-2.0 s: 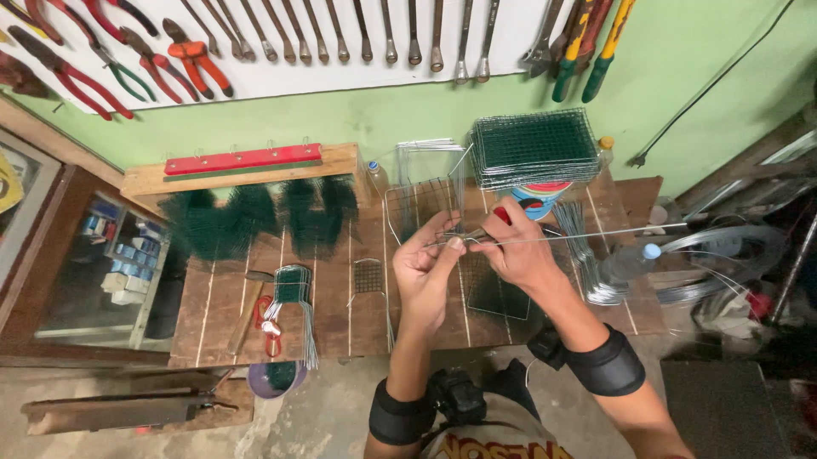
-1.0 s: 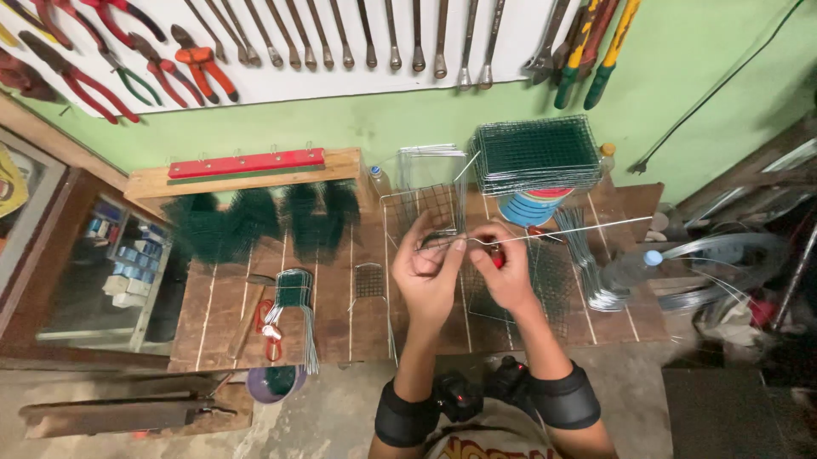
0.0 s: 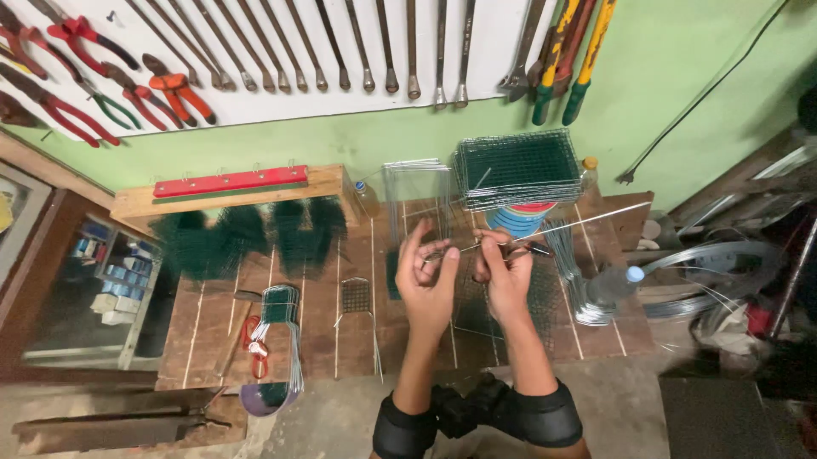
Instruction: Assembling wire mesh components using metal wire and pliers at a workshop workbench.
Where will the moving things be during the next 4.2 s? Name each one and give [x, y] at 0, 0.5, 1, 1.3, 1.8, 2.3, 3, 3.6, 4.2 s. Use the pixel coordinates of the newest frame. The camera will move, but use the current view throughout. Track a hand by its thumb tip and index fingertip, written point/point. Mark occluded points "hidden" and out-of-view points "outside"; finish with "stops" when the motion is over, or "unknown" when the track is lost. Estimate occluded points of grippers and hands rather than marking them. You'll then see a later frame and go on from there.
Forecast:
bent wire frame with small mesh panel: [437, 232] [493, 228] [528, 228] [527, 228] [502, 201] [464, 192] [428, 195] [430, 185] [428, 198]
small red-handled pliers: [506, 252] [556, 239] [575, 228] [575, 227] [561, 207] [520, 211] [478, 207] [501, 208] [503, 207]
left hand: [453, 252]/[424, 221] [479, 209]/[468, 202] [523, 204]/[518, 214] [522, 201]/[515, 211] [485, 183]/[473, 166] [471, 215]/[461, 183] [426, 221]/[417, 194] [432, 215]/[413, 176] [411, 202]/[387, 171]
right hand: [489, 241]/[478, 235] [534, 228]/[522, 226] [554, 227]/[540, 208] [553, 229]/[539, 208] [546, 195]/[530, 209] [508, 193]/[498, 212] [462, 198]/[450, 210] [475, 201]/[474, 209] [477, 201]/[479, 214]

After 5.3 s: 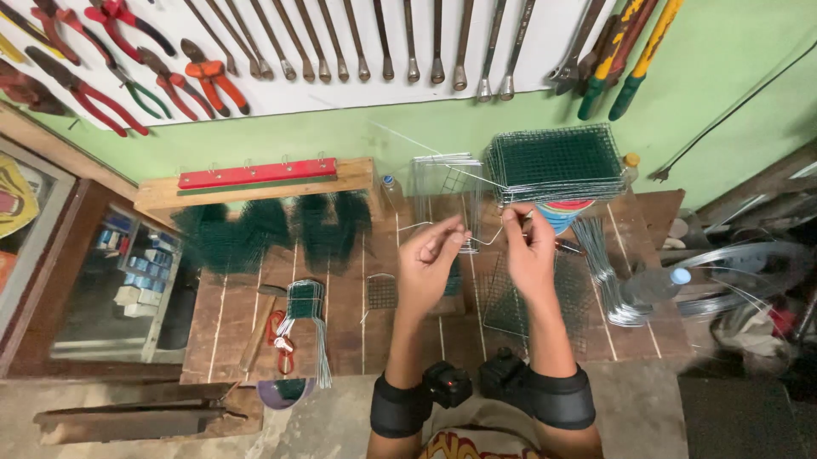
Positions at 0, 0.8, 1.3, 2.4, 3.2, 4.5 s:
bent wire frame with small mesh panel: [462, 207] [461, 217] [455, 215] [459, 219] [475, 225] [535, 212]
small red-handled pliers: [526, 227] [509, 237] [526, 227] [518, 251] [531, 249] [587, 238]
left hand: [457, 237]/[457, 219] [459, 248]/[450, 220] [432, 238]/[445, 212] [455, 256]/[450, 225] [468, 267]/[460, 233] [526, 257]/[523, 226]
right hand: [506, 214]/[502, 217] [491, 229]/[504, 252] [493, 224]/[492, 224] [505, 242]/[504, 230] [509, 240]/[521, 235] [561, 230]/[559, 225]

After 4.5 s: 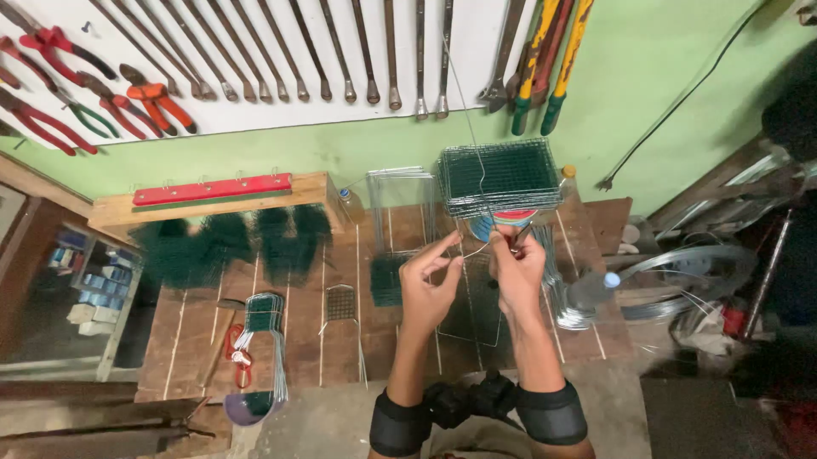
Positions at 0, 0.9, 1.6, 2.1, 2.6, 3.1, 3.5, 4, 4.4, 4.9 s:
bent wire frame with small mesh panel: [467, 219] [490, 209] [484, 207] [491, 210] [489, 215] [483, 217] [485, 222] [490, 223] [501, 226] [502, 240]
small red-handled pliers: [517, 242] [534, 231] [525, 234] [529, 237] [527, 245] [523, 246] [526, 254] [525, 253] [528, 253] [525, 265]
left hand: [459, 261]/[454, 232] [514, 243]/[495, 213] [481, 243]/[478, 215] [492, 255]/[487, 222] [486, 248]/[481, 226] [487, 249]/[480, 226] [480, 246]/[472, 228] [488, 251]/[482, 231] [496, 253]/[493, 239] [499, 262]/[498, 249]
right hand: [494, 236]/[492, 231] [515, 228]/[511, 230] [504, 230]/[507, 239] [512, 236]/[511, 245] [505, 242]/[504, 250] [502, 241]/[499, 247] [496, 255]/[495, 246] [498, 255]/[497, 247] [506, 248]/[508, 257] [511, 255]/[508, 264]

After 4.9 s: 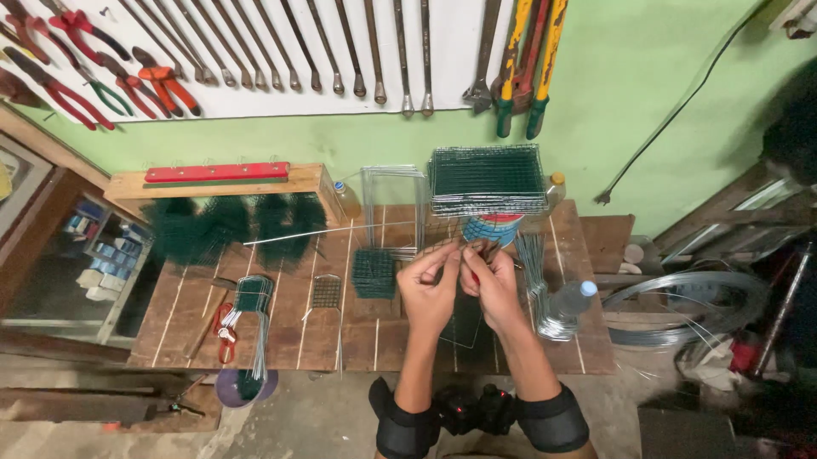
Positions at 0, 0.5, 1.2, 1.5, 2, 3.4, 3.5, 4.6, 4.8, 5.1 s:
bent wire frame with small mesh panel: [462, 235] [460, 232] [477, 231] [468, 234] [486, 236] [304, 268] [310, 269] [345, 296] stops
small red-handled pliers: [483, 261] [497, 258] [532, 259] [523, 261] [524, 247] [337, 296] [336, 297] [367, 321] stops
left hand: [456, 255]/[456, 242] [455, 259]/[451, 243] [452, 248]/[438, 219] [444, 248]/[433, 215] [460, 247]/[453, 221] [291, 285]/[289, 266] [298, 287]/[291, 267] [334, 309]/[332, 299] stops
right hand: [470, 251]/[466, 259] [481, 255]/[474, 258] [507, 256]/[508, 256] [496, 264]/[495, 254] [505, 244]/[502, 235] [323, 301]/[322, 295] [323, 303]/[323, 301] [357, 318]/[359, 309] [355, 319]/[359, 306] [354, 322]/[357, 302]

